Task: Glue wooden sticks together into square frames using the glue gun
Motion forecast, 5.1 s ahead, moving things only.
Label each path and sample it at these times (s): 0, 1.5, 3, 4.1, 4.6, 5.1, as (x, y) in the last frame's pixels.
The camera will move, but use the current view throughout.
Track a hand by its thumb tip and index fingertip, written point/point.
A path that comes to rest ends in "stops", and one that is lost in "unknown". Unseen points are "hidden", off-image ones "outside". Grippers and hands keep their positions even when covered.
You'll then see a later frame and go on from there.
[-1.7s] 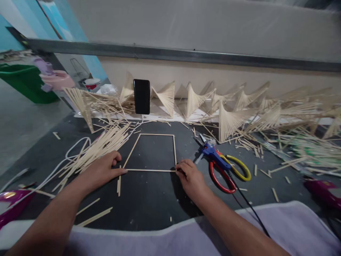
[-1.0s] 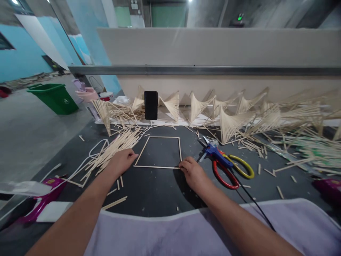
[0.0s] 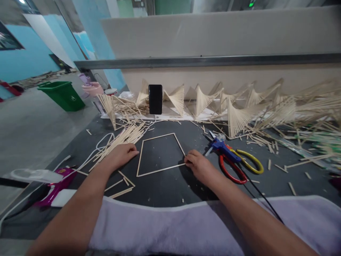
long wooden stick: (161, 170) (154, 152) (115, 154) hidden hidden hidden
left hand: (138, 152)/(136, 156) (149, 160)/(146, 165) (126, 144)/(125, 142) (113, 151)/(114, 151) (108, 182)/(112, 180) (135, 152)/(134, 154)
right hand: (189, 162)/(185, 166) (188, 171)/(185, 162) (196, 156)/(189, 153) (201, 157)/(195, 150) (200, 158)/(193, 152) (196, 156)/(188, 151)

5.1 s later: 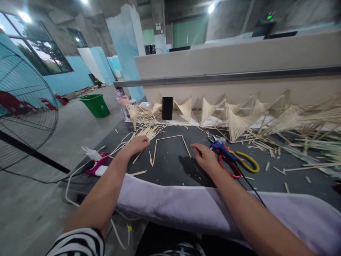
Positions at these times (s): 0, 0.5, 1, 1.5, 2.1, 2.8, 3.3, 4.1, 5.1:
short wooden stick: hidden (149, 153) (151, 149) (173, 153) (174, 156) (178, 158) (175, 161) (146, 151) (149, 146)
left hand: (150, 144)/(149, 146) (157, 147)/(155, 149) (155, 138)/(155, 141) (172, 150)/(172, 150) (165, 155)/(166, 155) (170, 159)/(170, 162) (152, 153)/(152, 155) (133, 158)/(135, 158) (145, 139)/(144, 138)
right hand: (195, 150)/(190, 147) (189, 155)/(192, 155) (189, 151)/(189, 153) (187, 160)/(183, 160) (186, 160)/(183, 161) (193, 156)/(189, 155) (192, 158)/(188, 158) (188, 156)/(188, 154) (194, 150)/(190, 148)

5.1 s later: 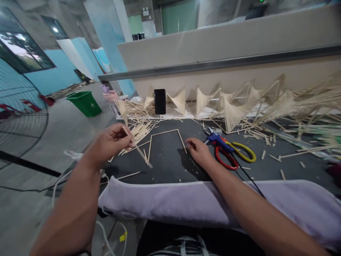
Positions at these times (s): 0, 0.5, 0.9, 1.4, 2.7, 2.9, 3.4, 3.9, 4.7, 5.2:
short wooden stick: (143, 144) (143, 144) (143, 144) (143, 144) (168, 135) (173, 142) (179, 140) (181, 139) hidden hidden
long wooden stick: (136, 146) (168, 157) (164, 163) (164, 166) (141, 144) stops
left hand: (134, 138)/(133, 138) (155, 159)/(156, 158) (145, 156)/(146, 157) (138, 160)/(138, 161) (170, 141)/(167, 141) (178, 147)/(173, 148) (183, 145)/(181, 148) (183, 145)/(184, 149) (132, 142)/(132, 145) (138, 145)/(140, 145)
right hand: (189, 145)/(185, 143) (190, 148)/(185, 147) (182, 158)/(179, 157) (181, 158)/(178, 158) (190, 145)/(185, 142) (188, 149)/(184, 150) stops

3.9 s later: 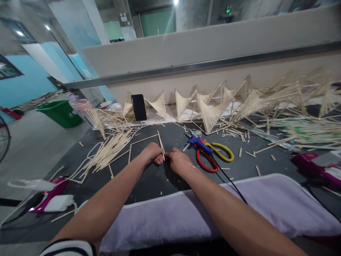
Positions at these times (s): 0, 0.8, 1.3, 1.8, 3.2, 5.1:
left hand: (164, 153)/(165, 157) (105, 157)/(106, 160) (115, 159)/(118, 158) (113, 158)/(115, 156) (163, 149)/(163, 151) (164, 149)/(163, 152)

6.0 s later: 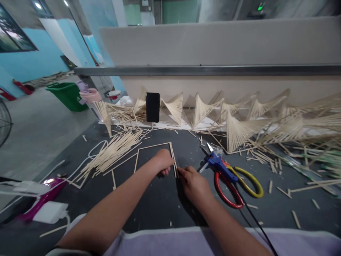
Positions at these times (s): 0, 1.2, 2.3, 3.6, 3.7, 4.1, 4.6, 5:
wooden stick: (173, 159) (156, 137) (157, 142) stops
left hand: (175, 163)/(172, 170) (153, 145)/(156, 142) (149, 145)/(151, 144) stops

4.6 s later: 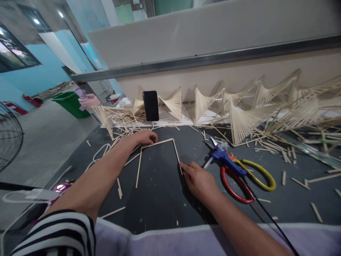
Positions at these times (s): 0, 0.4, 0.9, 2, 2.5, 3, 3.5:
wooden stick: (157, 142) (157, 142) (159, 141) (165, 185) (158, 185) stops
left hand: (152, 145)/(155, 144) (152, 145)/(155, 144) (152, 143)/(154, 143) (150, 184)/(152, 182) (134, 180)/(138, 175) (140, 169)/(139, 164) (138, 165)/(139, 160)
right hand: (186, 172)/(180, 165) (187, 172)/(180, 164) (186, 172)/(180, 165) (184, 176)/(179, 171) (183, 179)/(177, 172) (182, 178)/(176, 166) (181, 182)/(173, 171)

